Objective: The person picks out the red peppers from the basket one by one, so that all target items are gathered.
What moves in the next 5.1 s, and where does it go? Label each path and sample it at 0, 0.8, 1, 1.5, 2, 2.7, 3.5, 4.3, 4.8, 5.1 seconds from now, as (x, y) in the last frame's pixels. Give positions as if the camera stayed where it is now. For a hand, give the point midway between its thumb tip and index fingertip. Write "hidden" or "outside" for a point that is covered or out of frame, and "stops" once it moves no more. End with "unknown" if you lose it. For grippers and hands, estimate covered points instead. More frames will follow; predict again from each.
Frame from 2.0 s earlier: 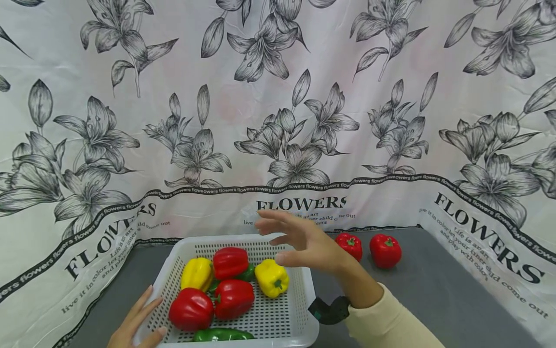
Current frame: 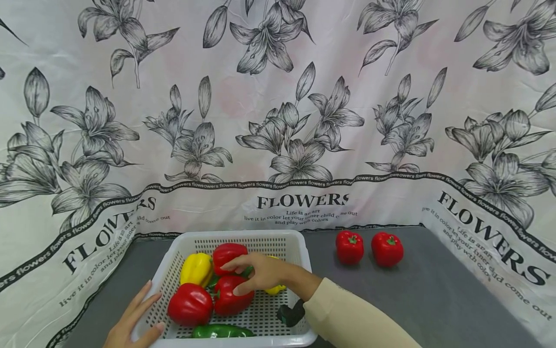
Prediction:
red bell pepper: (233, 296) (232, 308) (233, 309) (234, 312) (239, 313) (232, 291) (243, 277) (268, 277) (288, 276) (305, 273)
right hand: (234, 280) (234, 289) (233, 293) (236, 297) (240, 303) (237, 283) (253, 268) (280, 268) (300, 270) (316, 268)

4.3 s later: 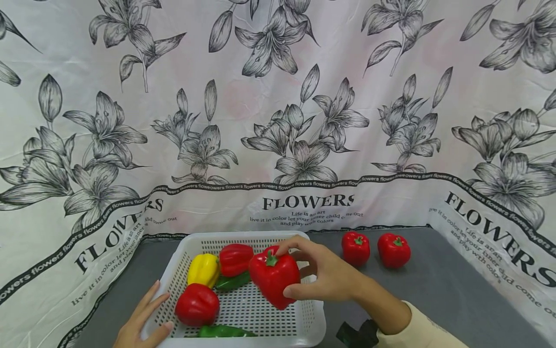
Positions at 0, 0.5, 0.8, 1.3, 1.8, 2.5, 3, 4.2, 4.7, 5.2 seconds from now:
red bell pepper: (275, 276) (294, 276) (311, 273) (338, 270) (362, 267) (396, 253) (420, 240) (436, 240) (437, 247) (435, 251)
right hand: (286, 268) (306, 270) (322, 268) (349, 264) (375, 266) (409, 258) (432, 243) (441, 238) (441, 248) (442, 253)

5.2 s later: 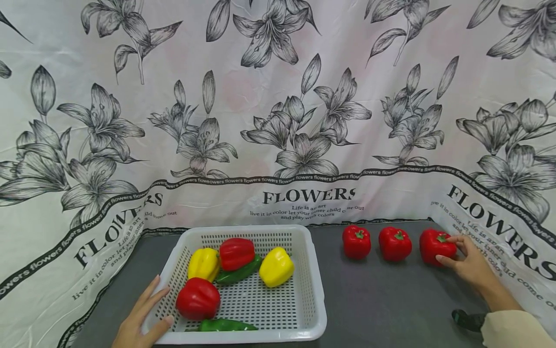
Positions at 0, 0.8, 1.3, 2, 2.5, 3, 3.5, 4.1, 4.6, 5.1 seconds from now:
right hand: (443, 247) (444, 248) (447, 246) (458, 226) (454, 215) (433, 207) (407, 209) (372, 212) (351, 211) (321, 211)

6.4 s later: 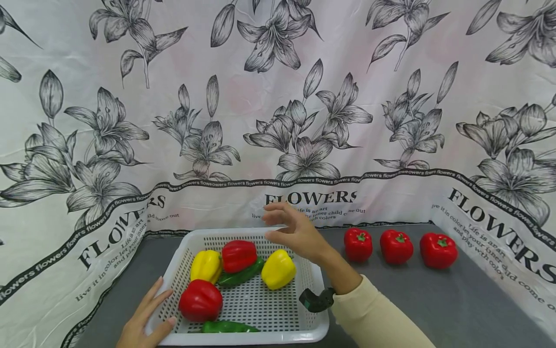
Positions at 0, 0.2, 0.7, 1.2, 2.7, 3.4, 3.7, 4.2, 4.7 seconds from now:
red bell pepper: (239, 256) (239, 256) (239, 256) (239, 256) (237, 260) (233, 276) stops
right hand: (270, 221) (265, 224) (254, 229) (245, 236) (236, 257) (236, 268) (234, 267) (234, 274) (232, 274)

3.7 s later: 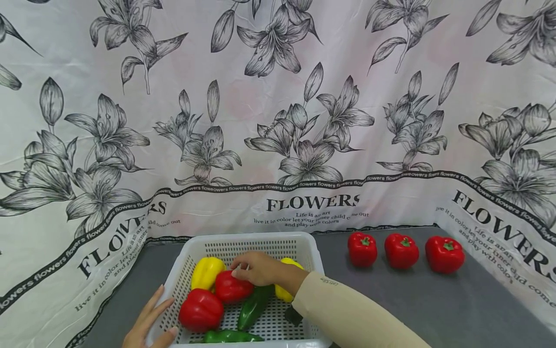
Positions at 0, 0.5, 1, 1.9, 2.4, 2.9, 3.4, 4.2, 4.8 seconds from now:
red bell pepper: (234, 286) (233, 288) (236, 284) (236, 284) (234, 280) (232, 276) (229, 270) (237, 266) (257, 267)
right hand: (236, 273) (236, 281) (234, 280) (236, 282) (234, 277) (237, 274) (233, 263) (242, 255) (263, 256)

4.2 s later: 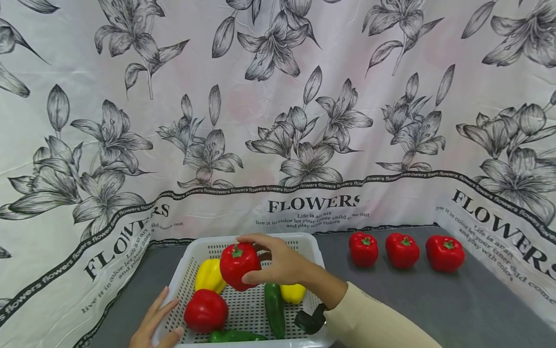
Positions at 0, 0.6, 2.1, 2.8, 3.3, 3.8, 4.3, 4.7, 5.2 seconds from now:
red bell pepper: (240, 266) (260, 266) (331, 274) (365, 277) (378, 277) (382, 281) (381, 286) (380, 290) (380, 292)
right hand: (244, 255) (265, 255) (336, 265) (370, 268) (382, 269) (386, 273) (385, 278) (384, 283) (384, 285)

